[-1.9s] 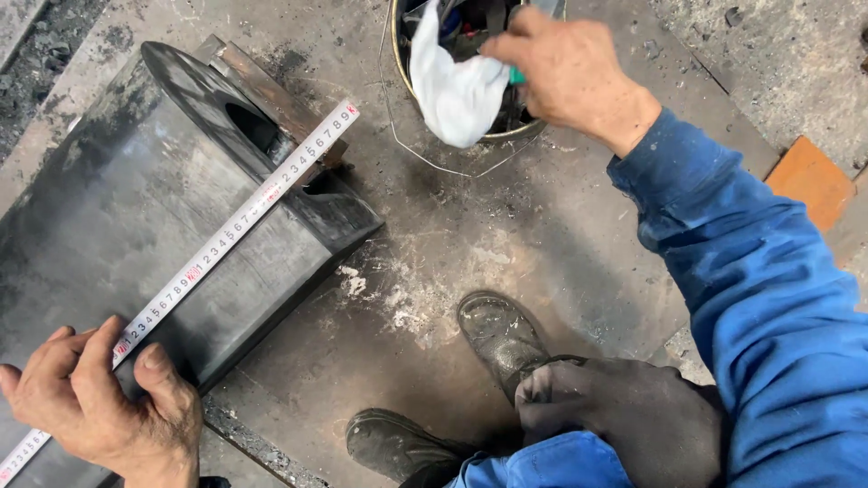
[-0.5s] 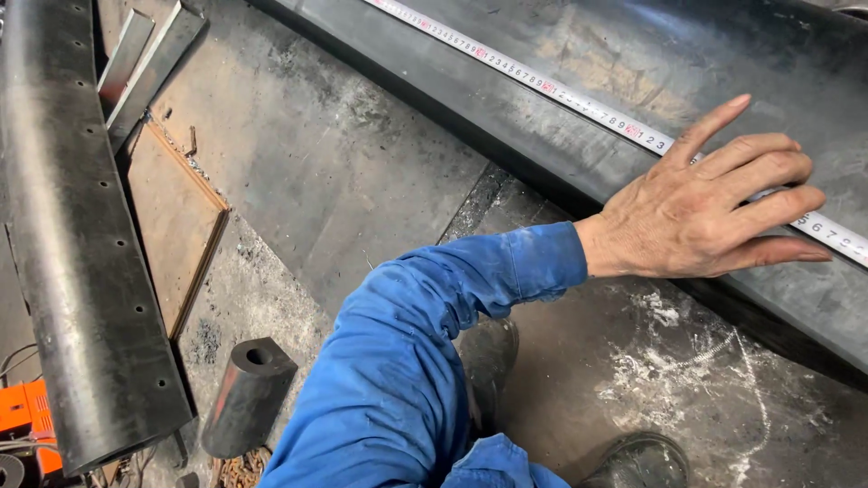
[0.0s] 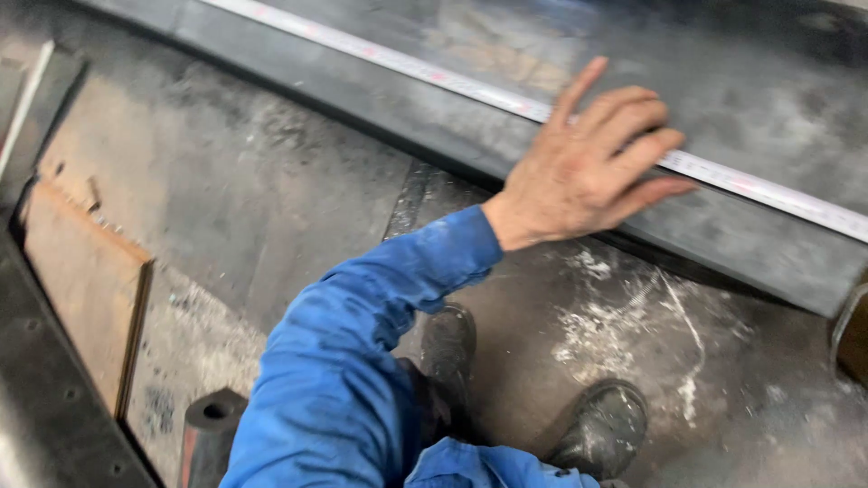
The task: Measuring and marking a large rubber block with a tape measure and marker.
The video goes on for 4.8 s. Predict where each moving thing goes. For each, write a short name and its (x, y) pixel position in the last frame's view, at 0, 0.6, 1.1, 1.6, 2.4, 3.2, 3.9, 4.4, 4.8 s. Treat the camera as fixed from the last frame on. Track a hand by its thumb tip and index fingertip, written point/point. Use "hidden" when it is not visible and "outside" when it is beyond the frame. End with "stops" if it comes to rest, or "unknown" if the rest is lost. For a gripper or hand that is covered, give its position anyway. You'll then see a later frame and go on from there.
loose white measuring tape strip: (502, 100) (552, 137) (510, 79) stops
blue retractable tape measure: hidden outside outside (746, 431) (615, 383) (613, 392) (446, 179) (479, 168) (369, 143)
green paint marker: hidden hidden outside (767, 468) (655, 383) hidden hidden hidden hidden
left hand: (685, 190)/(674, 138) (646, 187)/(644, 150) (810, 429)/outside (703, 478)/outside (597, 367)/(594, 352) (332, 223)/(357, 222) (119, 45)/(142, 45) (149, 20)/(165, 18) (204, 58)/(223, 54)
right hand: (798, 61)/(807, 40) outside outside (790, 413)/(703, 371) (617, 393)/(616, 344) (602, 346)/(612, 344) unknown

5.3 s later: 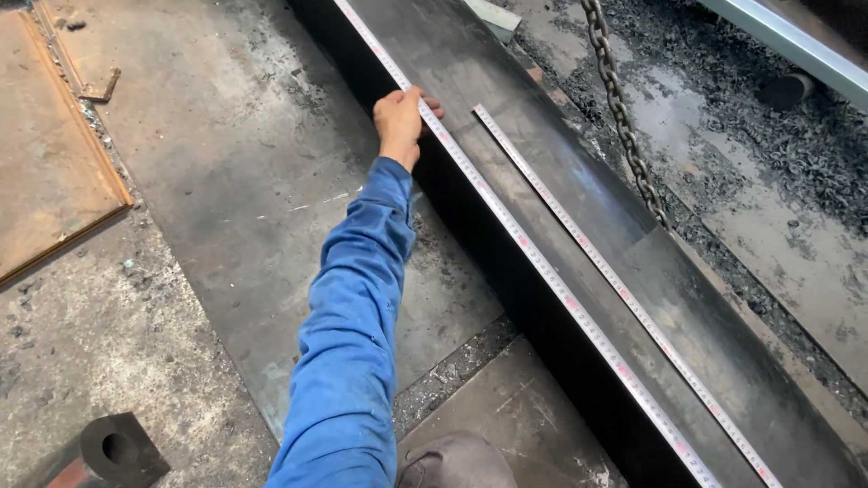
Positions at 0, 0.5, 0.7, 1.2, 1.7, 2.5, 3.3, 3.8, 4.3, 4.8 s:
loose white measuring tape strip: (624, 294) (624, 294) (624, 294) (624, 294) (624, 294) (624, 294) (787, 396) (761, 386) stops
blue retractable tape measure: (583, 319) (594, 312) (702, 378) (593, 201) (572, 147) outside outside outside outside outside
left hand: (417, 89)/(425, 94) (427, 84)/(442, 90) (474, 174)/(484, 172) (462, 348)/(470, 346) (449, 361)/(457, 363) (476, 371)/(480, 367) (756, 433)/(785, 421) (745, 422)/(759, 404) (742, 422)/(756, 402) (749, 424)/(755, 404)

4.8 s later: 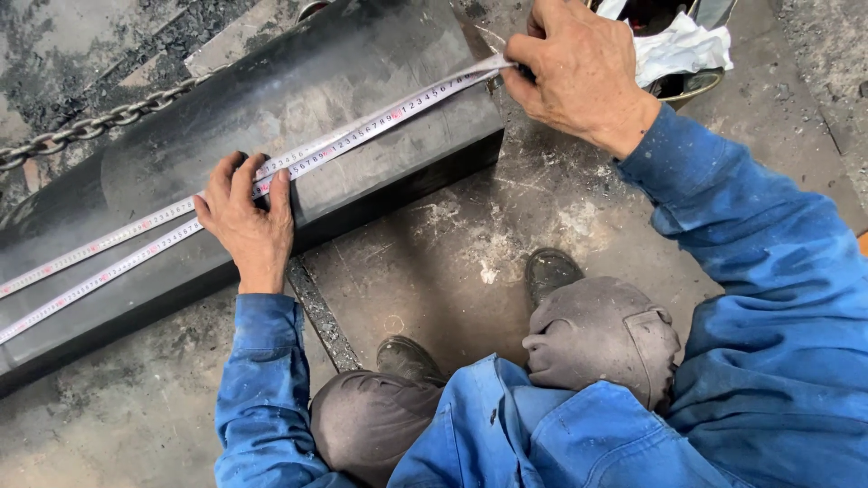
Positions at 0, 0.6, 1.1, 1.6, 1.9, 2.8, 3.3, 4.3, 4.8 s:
loose white measuring tape strip: (190, 205) (190, 222) (14, 274) (78, 408) (83, 394) (131, 438) (111, 438) (98, 407) (145, 168)
blue retractable tape measure: (521, 68) (393, 161) (388, 255) (374, 307) (372, 316) (385, 353) (426, 314) (455, 279) (703, 79)
green paint marker: hidden hidden hidden hidden hidden (350, 322) (386, 284) (422, 228) (514, 100)
left hand: (283, 174)/(261, 160) (193, 230)/(182, 219) (81, 366)/(77, 364) (91, 387)/(118, 383) (94, 377)/(108, 373) (103, 427)/(117, 425) (94, 430)/(106, 425) (127, 389)/(147, 373) (167, 279)/(196, 261)
right hand: (510, 72)/(527, 65) (399, 170)/(408, 155) (331, 254)/(335, 239) (329, 298)/(333, 284) (325, 308)/(331, 292) (333, 350)/(334, 334) (374, 316)/(369, 302) (408, 271)/(356, 200) (667, 52)/outside

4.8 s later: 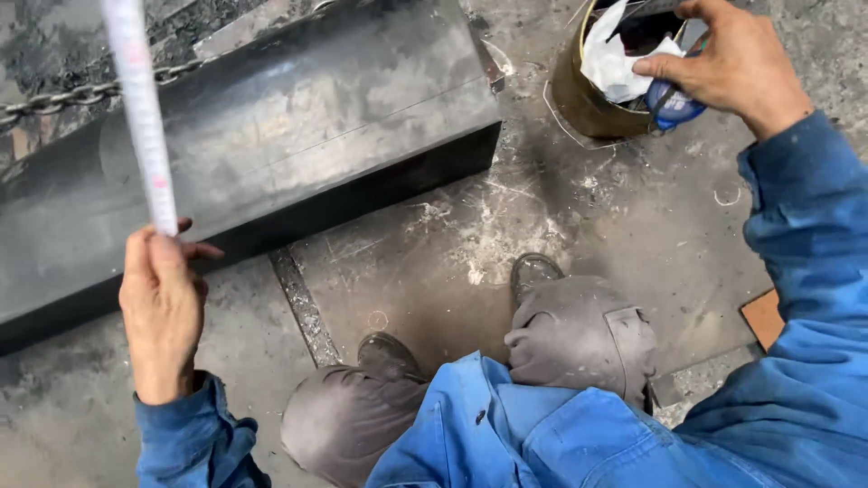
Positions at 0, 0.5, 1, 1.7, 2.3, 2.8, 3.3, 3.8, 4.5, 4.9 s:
loose white measuring tape strip: (147, 136) (320, 132) (297, 140) (309, 137) (309, 139) (308, 140) (304, 142) stops
green paint marker: (503, 100) (587, 2) (551, 19) (549, 32) (548, 30) (550, 32) (542, 53) (436, 90) (401, 99) (399, 101)
left hand: (157, 238)/(186, 228) (306, 139)/(302, 132) (288, 146)/(285, 143) (293, 147)/(288, 145) (291, 146)/(289, 147) (293, 149)/(290, 150) (292, 150)/(289, 147) (292, 152)/(290, 149) stops
right hand: (643, 72)/(684, 14) (550, 26)/(563, 8) (509, 43)/(515, 34) (515, 55)/(517, 44) (514, 53)/(517, 43) (515, 55)/(524, 47) (505, 5)/(507, 28) (423, 24)/(417, 44) (379, 111)/(394, 98) (381, 114)/(392, 101)

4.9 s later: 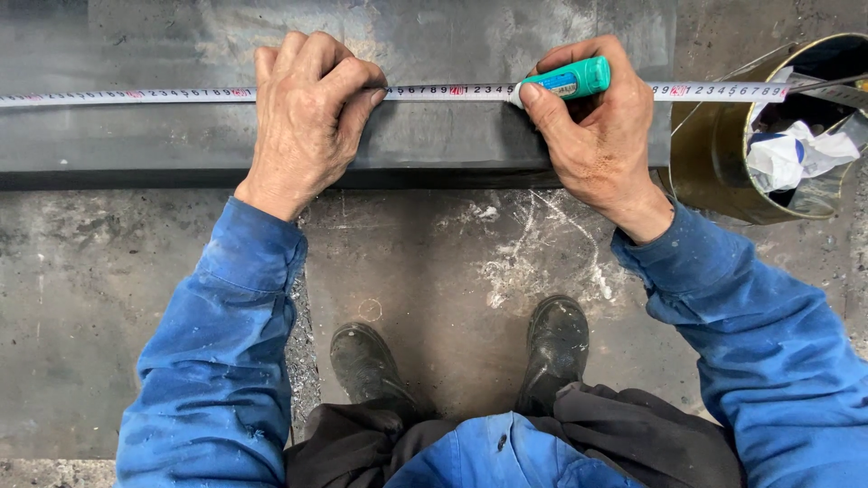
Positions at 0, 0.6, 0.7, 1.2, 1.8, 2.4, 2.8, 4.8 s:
loose white measuring tape strip: (396, 92) (394, 93) (394, 92) (394, 92) (391, 88) (346, 79) (292, 83) (191, 90)
green paint marker: (564, 83) (562, 83) (562, 82) (622, 67) (619, 79) (644, 62) (621, 61) hidden
left hand: (373, 95)/(373, 92) (373, 94)/(373, 91) (374, 94)/(374, 91) (375, 93)/(375, 91) (375, 89)/(373, 87) (304, 81)/(302, 75) (205, 92)/(200, 80) (98, 93)/(82, 80)
right hand: (530, 91)/(553, 79) (524, 88)/(550, 80) (523, 88)/(549, 79) (580, 72)/(599, 56) (614, 80)/(621, 79) (629, 72)/(637, 66) (607, 68)/(612, 67) unknown

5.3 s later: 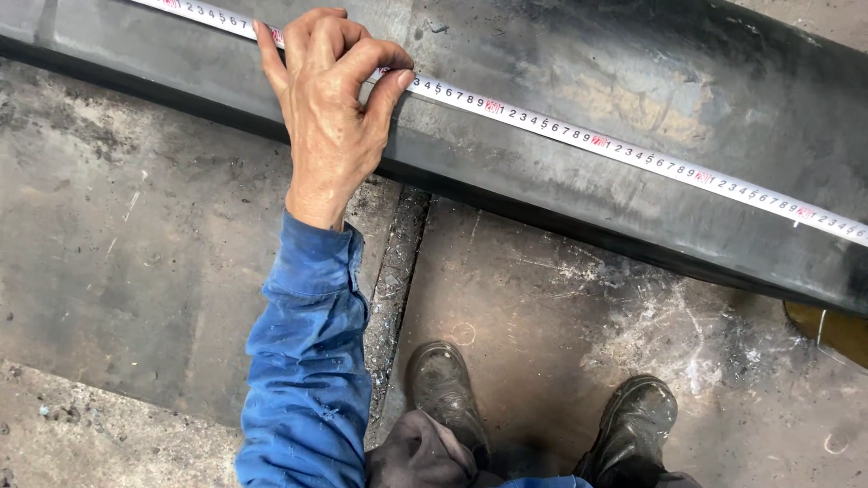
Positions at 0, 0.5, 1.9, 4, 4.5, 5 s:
loose white measuring tape strip: (468, 100) (457, 102) (437, 98) hidden (121, 1) (313, 68)
green paint marker: hidden (758, 145) (536, 110) hidden hidden (697, 164)
left hand: (411, 77)/(403, 70) (400, 83)/(398, 73) (394, 82)/(388, 79) unknown

